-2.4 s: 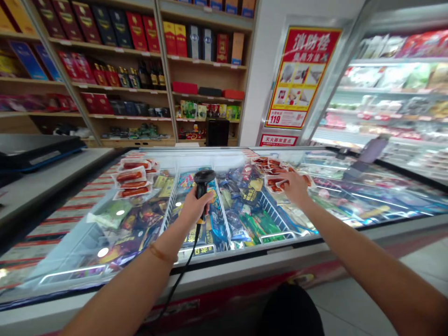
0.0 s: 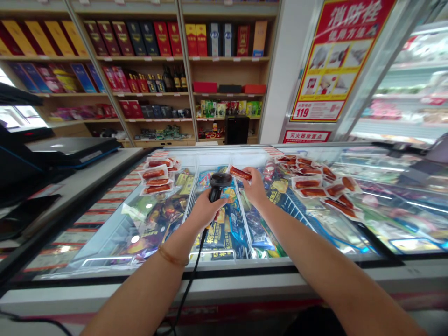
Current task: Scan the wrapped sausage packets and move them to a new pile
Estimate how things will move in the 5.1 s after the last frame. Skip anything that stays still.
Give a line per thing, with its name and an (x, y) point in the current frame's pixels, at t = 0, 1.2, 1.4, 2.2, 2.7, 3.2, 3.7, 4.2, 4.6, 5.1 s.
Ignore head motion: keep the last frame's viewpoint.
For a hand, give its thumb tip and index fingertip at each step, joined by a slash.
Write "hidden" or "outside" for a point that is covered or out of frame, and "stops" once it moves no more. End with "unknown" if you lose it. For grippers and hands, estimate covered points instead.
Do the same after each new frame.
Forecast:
black handheld barcode scanner: (218, 186) (86, 180) (102, 179) (221, 184) (215, 188) (210, 188) (212, 188) (215, 189) (218, 189) (222, 186)
wrapped sausage packet: (240, 174) (160, 159) stops
wrapped sausage packet: hidden hidden hidden (334, 201) (285, 202) (228, 193) (231, 193) (237, 193) (237, 196) (252, 171)
left hand: (229, 199)/(222, 197) (106, 184)/(104, 188) (121, 184)/(117, 189) (234, 192)/(226, 191) (227, 197)/(221, 197) (223, 194)/(216, 195) (223, 196)/(217, 196) (227, 197)/(220, 197) (230, 199)/(223, 198) (234, 198)/(225, 198)
right hand: (243, 178)/(243, 173) (166, 159)/(165, 159) unknown

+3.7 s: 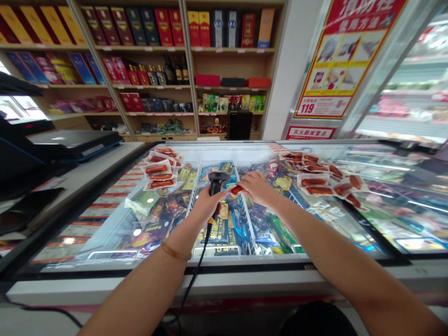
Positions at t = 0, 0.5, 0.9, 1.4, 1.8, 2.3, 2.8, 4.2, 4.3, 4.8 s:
black handheld barcode scanner: (217, 184) (220, 185) (224, 184) (227, 182) (229, 183) (227, 182) (156, 166) (228, 182) (227, 182) (232, 184)
wrapped sausage packet: (237, 189) (242, 189) (242, 192) (257, 167) (255, 168) (252, 169) (198, 148) (197, 160) stops
left hand: (229, 192)/(222, 192) (232, 193)/(225, 193) (235, 195)/(228, 194) (240, 195)/(230, 194) (241, 196)/(233, 194) (238, 196)/(231, 193) (176, 168)/(169, 171) (243, 189)/(234, 188) (242, 189)/(234, 188) (246, 193)/(239, 192)
right hand: (242, 191)/(236, 187) (249, 190)/(248, 184) (248, 194)/(237, 179) (262, 172)/(260, 163) (260, 174)/(256, 163) (258, 176)/(256, 165) (207, 153)/(206, 142) (292, 185)/(298, 185) (295, 187)/(300, 187) (262, 187)/(257, 184)

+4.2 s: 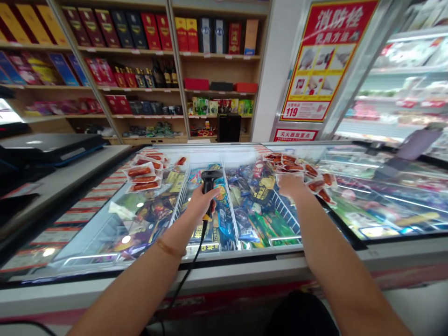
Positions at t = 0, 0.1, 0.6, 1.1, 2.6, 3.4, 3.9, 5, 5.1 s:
black handheld barcode scanner: (209, 183) (208, 182) (213, 185) (216, 187) (221, 186) (207, 180) (101, 174) (202, 179) (200, 180)
wrapped sausage packet: (278, 189) (278, 189) (278, 189) (269, 201) (248, 174) (234, 174) (155, 149) (151, 154) (151, 154)
wrapped sausage packet: (275, 184) (275, 184) (275, 184) (275, 184) (275, 184) (275, 184) (275, 184) (276, 193) (277, 196)
left hand: (222, 189)/(216, 189) (221, 189)/(215, 189) (225, 193)/(219, 192) (228, 197)/(222, 196) (230, 199)/(224, 197) (220, 187)/(212, 189) (123, 176)/(117, 180) (214, 188)/(207, 188) (213, 189)/(205, 190)
right hand: (273, 184)/(278, 185) (276, 187)/(280, 186) (244, 187)/(240, 184) (260, 190)/(272, 191) (251, 178)/(251, 169) (239, 180)/(237, 169) (162, 153)/(164, 146) (271, 187)/(274, 187) (272, 190)/(272, 189)

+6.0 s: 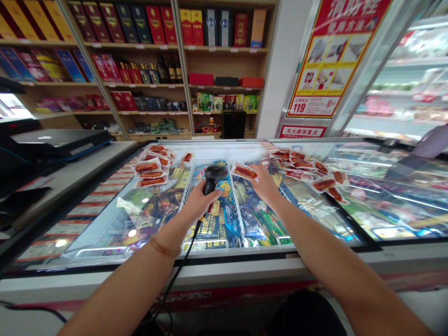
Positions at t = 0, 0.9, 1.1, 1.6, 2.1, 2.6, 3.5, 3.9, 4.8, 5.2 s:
black handheld barcode scanner: (212, 179) (220, 181) (218, 181) (142, 165) (91, 176) (196, 164) (218, 178) (221, 180) (231, 180) (232, 181)
wrapped sausage packet: (245, 172) (246, 168) (245, 170) (190, 151) (146, 154) stops
wrapped sausage packet: hidden hidden hidden hidden hidden hidden (267, 173) (268, 177) (260, 171) (258, 169)
left hand: (223, 191)/(215, 191) (227, 197)/(223, 194) (227, 195)/(222, 192) (160, 168)/(154, 172) (113, 176)/(109, 180) (211, 168)/(205, 170) (231, 186)/(225, 184) (233, 188)/(227, 187) (240, 195)/(232, 194) (241, 197)/(233, 195)
right hand: (250, 178)/(247, 169) (251, 176)/(246, 165) (250, 177)/(246, 166) (197, 158)/(195, 154) (164, 154)/(161, 153) (249, 172)/(244, 169) (264, 175)/(262, 171) (274, 182)/(273, 175) (264, 171)/(264, 168) (264, 172)/(262, 165)

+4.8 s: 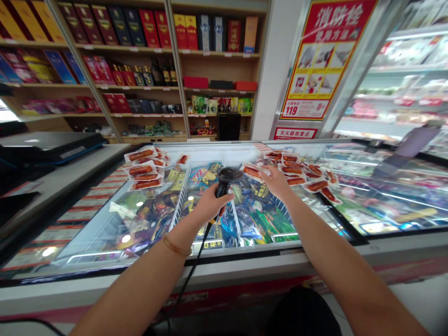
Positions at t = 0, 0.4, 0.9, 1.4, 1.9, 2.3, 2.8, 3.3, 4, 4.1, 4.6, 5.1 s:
black handheld barcode scanner: (226, 181) (227, 182) (224, 181) (126, 181) (79, 190) (187, 172) (219, 183) (226, 184) (231, 180) (231, 181) (233, 182) (227, 182)
wrapped sausage packet: (254, 172) (253, 170) (249, 173) (185, 188) (145, 194) stops
wrapped sausage packet: (295, 180) (295, 180) (295, 180) (295, 180) (295, 180) (295, 180) (290, 180) (264, 180) (258, 169) (256, 170) (255, 170) (256, 174)
left hand: (235, 195)/(227, 195) (236, 197)/(228, 196) (234, 195)/(226, 194) (146, 183)/(140, 188) (107, 190)/(99, 193) (201, 176)/(194, 178) (232, 189)/(226, 189) (238, 193)/(229, 195) (241, 196)/(234, 193) (241, 197)/(233, 194) (242, 199)/(234, 196) (238, 194)/(229, 193)
right hand: (258, 172)/(258, 169) (258, 173)/(256, 166) (256, 176)/(253, 171) (192, 186)/(189, 182) (165, 186)/(166, 181) (247, 177)/(243, 173) (282, 183)/(277, 178) (266, 181)/(267, 176) (263, 175)/(261, 166) (262, 175)/(260, 167) (262, 175)/(259, 167) (260, 179)/(257, 171)

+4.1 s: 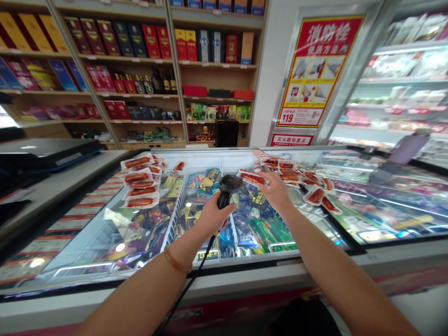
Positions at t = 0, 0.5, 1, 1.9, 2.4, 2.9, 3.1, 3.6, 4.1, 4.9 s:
black handheld barcode scanner: (227, 189) (230, 190) (224, 190) (88, 194) (204, 181) (212, 189) (211, 189) (213, 190) (215, 191) (222, 192)
wrapped sausage packet: (253, 177) (252, 178) (253, 182) (140, 203) stops
wrapped sausage packet: (315, 195) (315, 195) (315, 195) (315, 195) (315, 195) (283, 197) (248, 190) (239, 190) (242, 190) (247, 178)
left hand: (237, 205)/(230, 202) (239, 207)/(231, 204) (235, 202)/(226, 201) (113, 196)/(107, 198) (218, 187)/(211, 187) (226, 195)/(219, 196) (225, 195)/(218, 195) (228, 197)/(220, 197) (228, 199)/(221, 197) (233, 207)/(226, 203)
right hand: (259, 182)/(257, 174) (259, 183)/(256, 174) (258, 186)/(255, 179) (165, 190)/(163, 184) (287, 193)/(289, 184) (277, 196)/(277, 198) (248, 189)/(247, 194) (244, 193)/(238, 183) (244, 194)/(244, 187) (248, 180)/(247, 176)

